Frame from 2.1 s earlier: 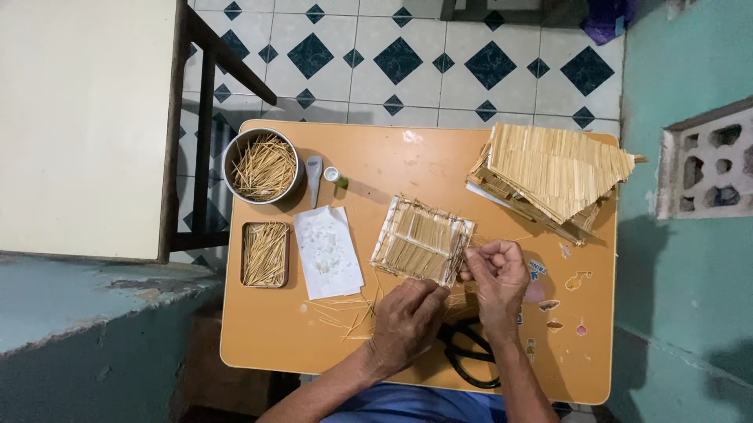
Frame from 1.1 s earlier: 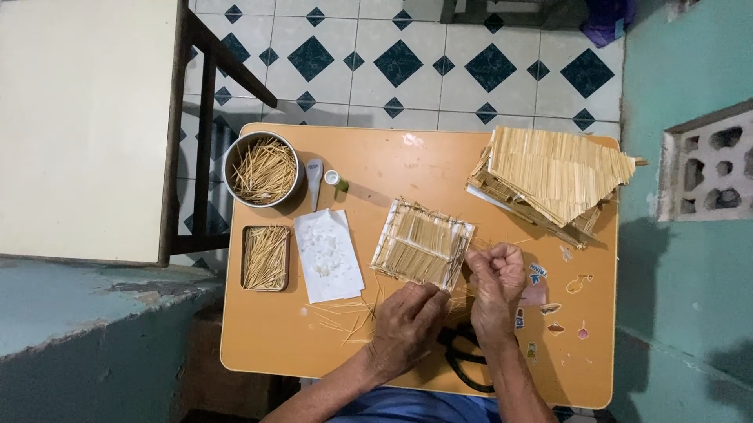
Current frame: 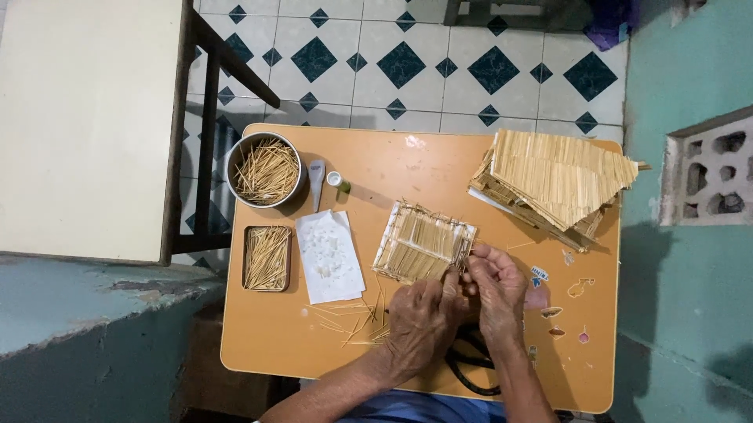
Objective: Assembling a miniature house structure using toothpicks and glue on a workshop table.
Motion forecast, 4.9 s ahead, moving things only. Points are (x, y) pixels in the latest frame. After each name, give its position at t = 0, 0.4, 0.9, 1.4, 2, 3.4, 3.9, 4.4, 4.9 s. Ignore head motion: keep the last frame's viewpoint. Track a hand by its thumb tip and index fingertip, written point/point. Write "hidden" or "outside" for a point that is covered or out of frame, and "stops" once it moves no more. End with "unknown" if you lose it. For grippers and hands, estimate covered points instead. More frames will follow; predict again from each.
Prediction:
left hand: (459, 292)/(453, 270) (462, 292)/(457, 271) (459, 296)/(461, 274) (468, 277)/(457, 289) (468, 276)/(460, 289) (462, 276)/(450, 290) (452, 273)/(448, 288) (452, 293)/(447, 275) (456, 308)/(444, 275)
right hand: (472, 258)/(474, 251) (472, 259)/(474, 247) (478, 260)/(492, 257) (475, 259)/(486, 260) stops

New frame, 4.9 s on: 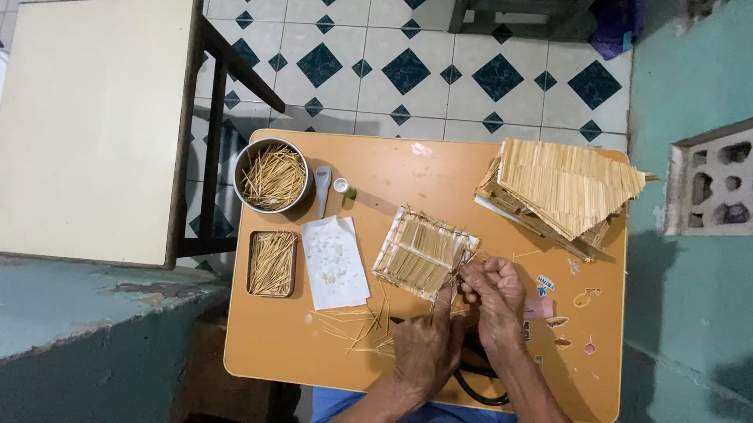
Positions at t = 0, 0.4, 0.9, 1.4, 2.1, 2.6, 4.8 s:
left hand: (460, 317)/(448, 283) (454, 317)/(449, 286) (457, 313)/(455, 289) (455, 317)/(457, 288) (456, 314)/(459, 289) (445, 346)/(444, 329) (236, 174)/(237, 179)
right hand: (467, 269)/(487, 269) (463, 267)/(483, 257) (465, 264)/(484, 251) (464, 263)/(478, 251) (460, 267)/(475, 249) (478, 274)/(486, 257) unknown

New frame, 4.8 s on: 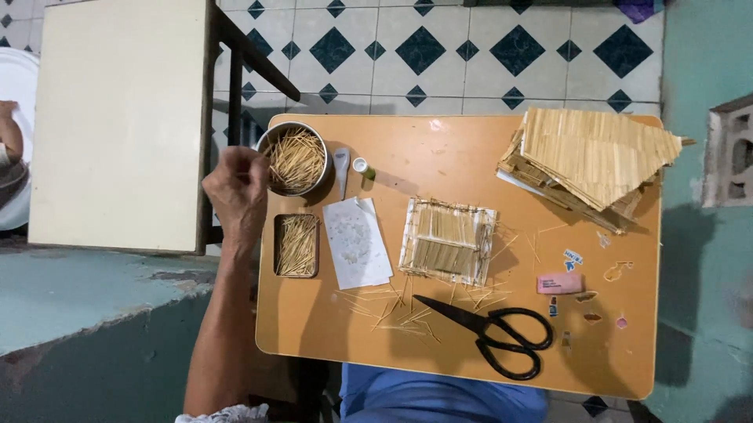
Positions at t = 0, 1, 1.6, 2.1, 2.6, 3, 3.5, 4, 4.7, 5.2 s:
thin wooden toothpick: (266, 150) (485, 257) (499, 268) (561, 243) (495, 239) (489, 237) (493, 229) (494, 231) hidden hidden
left hand: (260, 156)/(261, 161) (463, 256)/(462, 262) (490, 265)/(486, 273) (454, 247)/(461, 253) (420, 285)/(420, 285) (412, 284)/(411, 286) (411, 282)/(409, 285) (457, 310)/(457, 312) (478, 326)/(475, 327) (357, 276)/(355, 275)

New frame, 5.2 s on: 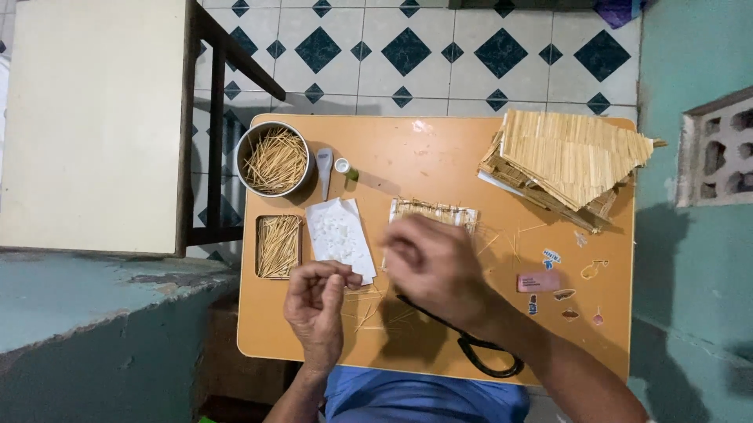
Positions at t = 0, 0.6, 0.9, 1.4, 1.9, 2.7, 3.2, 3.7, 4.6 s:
thin wooden toothpick: hidden hidden (444, 248) (480, 251) (475, 239) (471, 240) (469, 247) (467, 247) hidden
left hand: (339, 277)/(336, 275) (357, 267)/(359, 261) (439, 254)/(438, 247) (449, 245)/(454, 247) (408, 272)/(406, 264) (404, 285)/(405, 275) (453, 297)/(458, 276) (455, 298)/(461, 274) (446, 304)/(457, 288)
right hand: (389, 243)/(383, 243) (354, 258)/(354, 243) (446, 250)/(450, 252) (494, 255)/(496, 259) (486, 244)/(485, 244) (477, 244)/(476, 238) (478, 250)/(483, 258) (474, 245)/(474, 253) (467, 228)/(465, 232)

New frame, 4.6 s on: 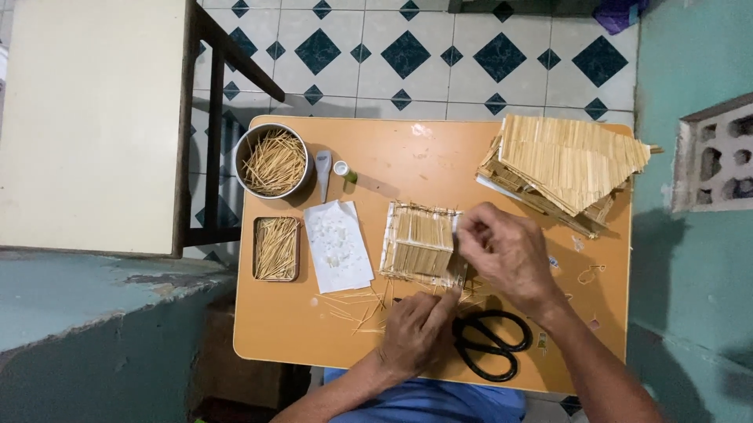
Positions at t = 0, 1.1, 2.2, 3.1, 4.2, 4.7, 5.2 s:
thin wooden toothpick: hidden hidden (249, 158) (441, 281) (472, 293) hidden hidden
left hand: (443, 308)/(454, 291) (241, 184)/(240, 169) (225, 165)/(229, 151) (438, 292)/(441, 292) (457, 309)/(459, 308) (384, 323)/(397, 316) (377, 318)/(385, 308)
right hand: (464, 232)/(462, 236) (268, 158)/(271, 164) (247, 151)/(249, 156) (446, 283)/(443, 282) (486, 301)/(485, 291) (486, 291)/(481, 282) (486, 298)/(481, 292)

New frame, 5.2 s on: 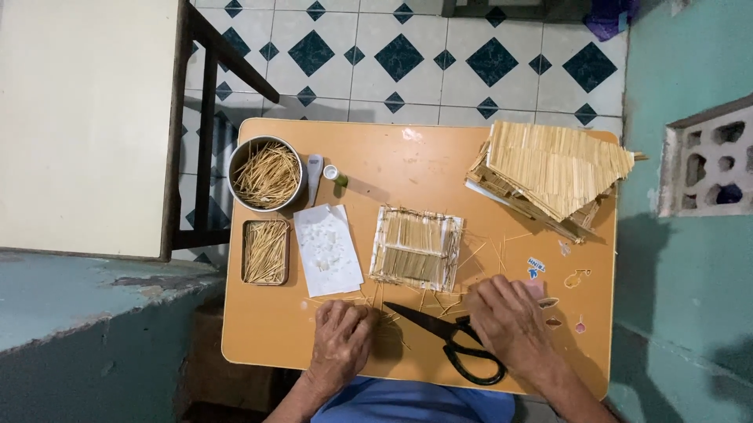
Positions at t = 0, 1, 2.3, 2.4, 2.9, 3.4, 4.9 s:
black scissors: (451, 334) (451, 334) (451, 334) (451, 334) (451, 334) (454, 338) (498, 303)
thin wooden toothpick: hidden hidden (436, 317) (423, 310) (433, 310) (446, 310) (451, 256)
left hand: (367, 323)/(375, 313) (422, 324)/(436, 315) (431, 323)/(428, 323) (407, 322)/(420, 312) (405, 326)/(403, 311) (433, 310)/(439, 313) (443, 263)/(445, 266)
right hand: (476, 303)/(470, 297) (474, 299)/(470, 304) (521, 236)/(527, 235) (525, 235)/(528, 238) (494, 300)/(494, 299) (466, 344)/(469, 334) (488, 345)/(522, 290)

